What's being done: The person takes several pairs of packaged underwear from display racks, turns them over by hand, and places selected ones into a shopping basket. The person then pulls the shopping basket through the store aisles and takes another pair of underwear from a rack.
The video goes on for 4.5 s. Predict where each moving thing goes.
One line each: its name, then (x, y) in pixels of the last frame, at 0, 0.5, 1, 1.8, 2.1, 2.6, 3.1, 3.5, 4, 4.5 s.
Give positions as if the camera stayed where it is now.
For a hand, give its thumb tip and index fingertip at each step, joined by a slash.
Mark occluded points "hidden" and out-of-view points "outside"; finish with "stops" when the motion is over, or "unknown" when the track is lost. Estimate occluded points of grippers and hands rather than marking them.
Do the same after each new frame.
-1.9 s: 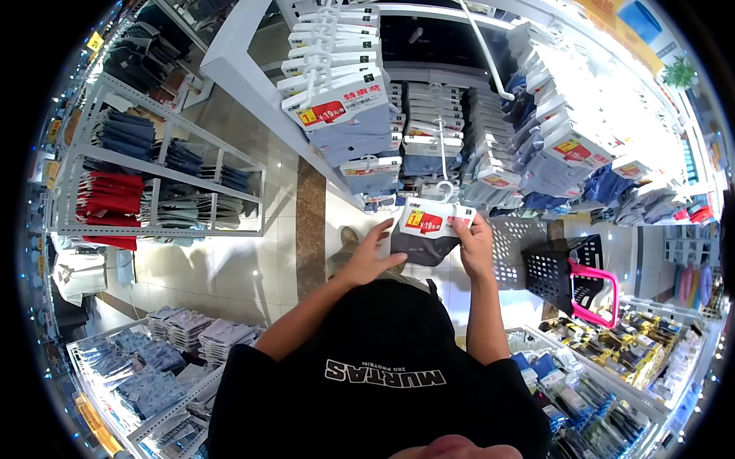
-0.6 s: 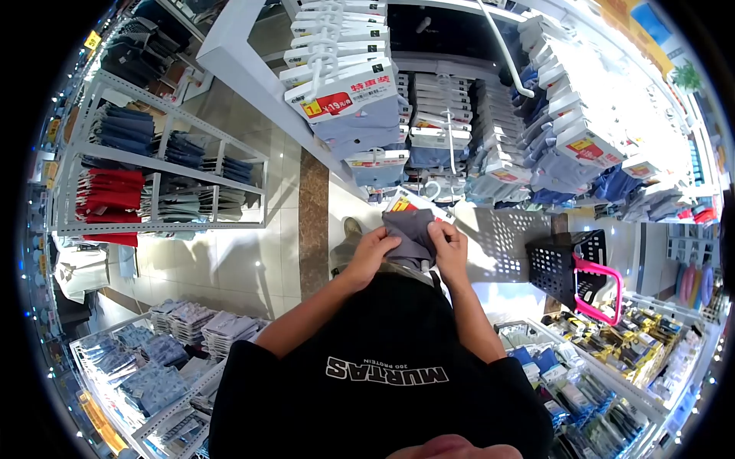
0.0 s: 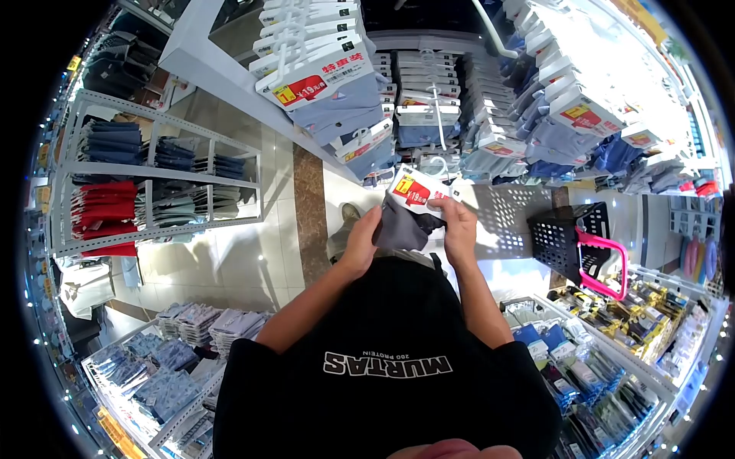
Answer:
dark gray packaged underwear: (411, 211) (439, 185) (432, 157) stops
pale blue packaged underwear: (497, 156) (497, 156) (497, 156) (497, 156) (494, 153) (505, 179) (468, 200) (425, 213) (412, 208) (426, 210)
left hand: (382, 209)/(394, 210) (395, 223)/(395, 217) (393, 233)/(396, 230) (393, 234)/(395, 232) (390, 235)/(393, 233) (397, 234)/(399, 233) (410, 233)/(411, 218) (411, 231)/(406, 232) (403, 213)/(408, 214) (394, 212)/(402, 210)
right hand: (443, 201)/(432, 201) (457, 181)/(477, 153) (452, 162)/(459, 151) (502, 155)/(525, 145) (502, 159)/(509, 155) (533, 180)/(529, 172) (489, 193)/(488, 175) (452, 199)/(451, 189) (415, 231)/(420, 213) (461, 202)/(442, 205)

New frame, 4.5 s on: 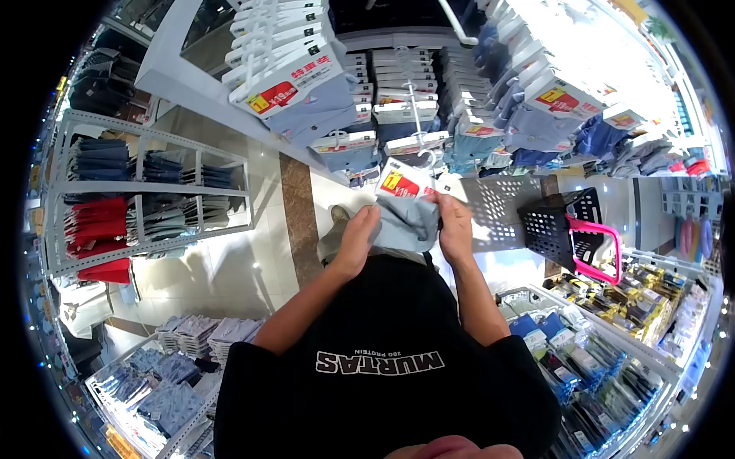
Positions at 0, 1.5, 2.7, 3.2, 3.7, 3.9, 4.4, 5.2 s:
pale blue packaged underwear: (409, 207) (480, 150) stops
blue-gray packaged underwear: (551, 112) (551, 112) (537, 165) (418, 214) (397, 203) (405, 202) (402, 205) (540, 149)
left hand: (376, 211)/(385, 208) (384, 237)/(387, 235) (392, 234)/(397, 233) (398, 231)/(400, 228) (373, 210)/(383, 206) (383, 215)/(389, 209) (369, 206)/(380, 205) (391, 229)/(396, 228)
right hand: (442, 196)/(424, 200) (511, 157)/(517, 153) (578, 175)/(587, 147) (442, 190)/(458, 166) (393, 233)/(397, 215) (414, 211)/(415, 213) (421, 205)/(413, 209) (558, 170)/(600, 153)

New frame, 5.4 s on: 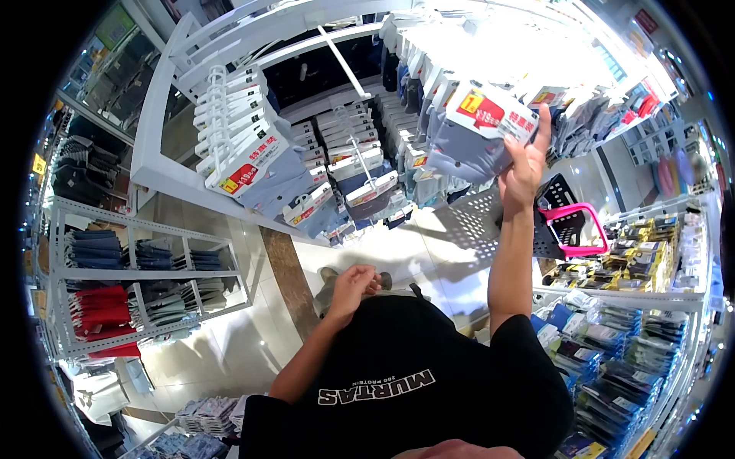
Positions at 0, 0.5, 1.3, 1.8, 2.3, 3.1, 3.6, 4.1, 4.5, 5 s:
blue-gray packaged underwear: (481, 132) (452, 118) (461, 126) stops
navy blue packaged underwear: hidden (521, 156) (521, 156) (521, 156) (526, 155) (532, 155) (542, 182) (557, 185) (551, 186) (555, 179)
left hand: (369, 271)/(374, 271) (371, 270)/(376, 270) (410, 271)/(410, 274) (465, 253)/(464, 257) (482, 190)/(473, 177) (488, 175)/(479, 168) (510, 187)/(506, 189) (519, 180)/(519, 190) (522, 185)/(523, 191) (534, 181)/(535, 185)
right hand: (508, 136)/(537, 104) (483, 144)/(503, 116) (429, 324)/(429, 320) (453, 283)/(454, 281) (514, 162)/(522, 155) (519, 163)/(519, 162) (530, 187)/(534, 177) (549, 195)/(548, 188) (536, 198)/(539, 191) (550, 186)/(545, 187)

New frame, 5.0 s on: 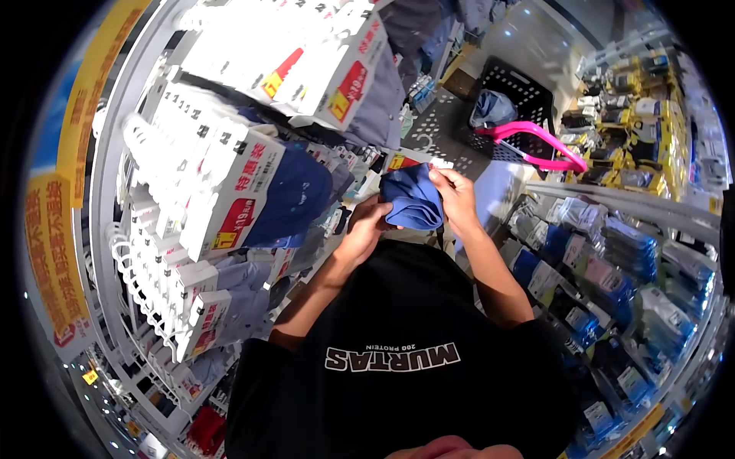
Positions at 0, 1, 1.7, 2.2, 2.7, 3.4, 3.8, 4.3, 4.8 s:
navy blue packaged underwear: (411, 193) (342, 211) (331, 208) (324, 209) (323, 209) (300, 225) (283, 237) stops
navy blue packaged underwear: (266, 195) (266, 195) (266, 195) (266, 195) (266, 195) (264, 203) (316, 231) (370, 224) (360, 219)
left hand: (388, 205)/(398, 199) (342, 230)/(327, 216) (325, 232)/(322, 224) (316, 229)/(311, 215) (318, 220)/(312, 210) (328, 251)/(328, 244) (323, 256)/(331, 240) (345, 241)/(350, 245) (339, 237)/(345, 228)
right hand: (430, 174)/(426, 173) (346, 210)/(344, 194) (353, 199)/(346, 185) (344, 178)/(330, 159) (332, 198)/(333, 188) (262, 206)/(261, 160) (328, 229)/(319, 160) (383, 216)/(377, 198) (378, 212)/(366, 206)

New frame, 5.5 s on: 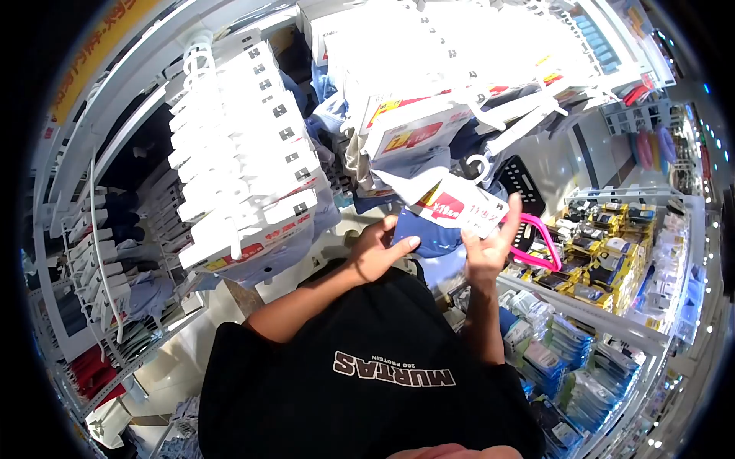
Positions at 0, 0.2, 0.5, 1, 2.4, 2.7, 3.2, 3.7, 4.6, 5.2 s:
navy blue packaged underwear: (446, 213) (468, 193) (486, 214) (427, 165) (435, 159) stops
light gray packaged underwear: (519, 126) (519, 126) (519, 126) (519, 126) (519, 126) (519, 126) (540, 142) (574, 179) (515, 213) (513, 208)
left hand: (415, 241)/(414, 227) (412, 249)/(411, 233) (403, 251)/(402, 243) (419, 279)/(407, 284) outside (524, 424)/(565, 410) (498, 207)/(481, 164) (526, 190)/(527, 173) (512, 227)/(493, 210) (501, 219)/(494, 208)
right hand: (467, 227)/(510, 194) (493, 211)/(537, 166) (521, 206)/(546, 143) (459, 163)/(485, 115) (474, 208)/(483, 190) (509, 195)/(518, 181) (526, 139)/(550, 115) (573, 159)/(570, 128) (519, 249)/(514, 216) (535, 210)/(520, 207)

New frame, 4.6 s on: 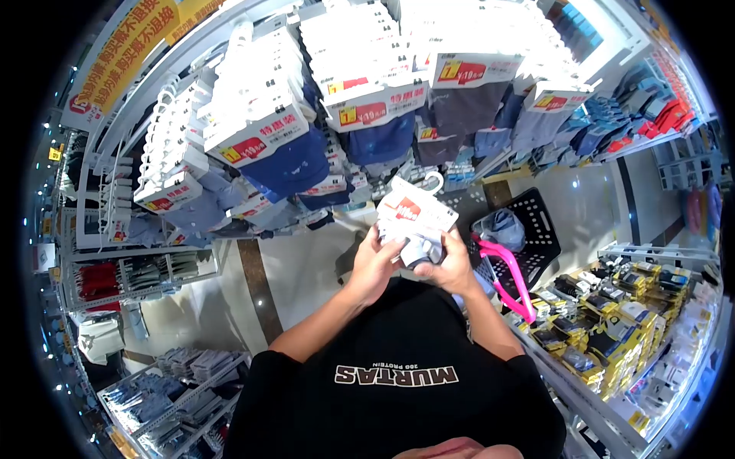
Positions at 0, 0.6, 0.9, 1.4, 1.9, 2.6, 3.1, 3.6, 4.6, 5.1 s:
light gray packaged underwear: (413, 224) (426, 222) (417, 223) (399, 136) (384, 134) stops
purple-gray packaged underwear: (471, 87) (471, 87) (471, 87) (471, 87) (471, 87) (478, 101) (445, 219) (422, 246) (420, 236) (416, 218)
left hand: (402, 238)/(397, 218) (406, 231)/(409, 219) (405, 230)/(405, 222) (397, 234)/(391, 214) (403, 251)/(404, 243) (405, 253)/(406, 246) (408, 235)/(400, 211) (411, 236)/(414, 232) (406, 240)/(409, 228) (403, 228)/(406, 218)
right hand: (413, 268)/(422, 230) (448, 226)/(438, 221) (428, 222)/(439, 192) (428, 128)/(453, 81) (459, 120)/(475, 100) (512, 97)/(516, 82) (471, 211)/(471, 195) (434, 238)/(448, 214) (442, 224)/(432, 230) (428, 233)/(426, 224)

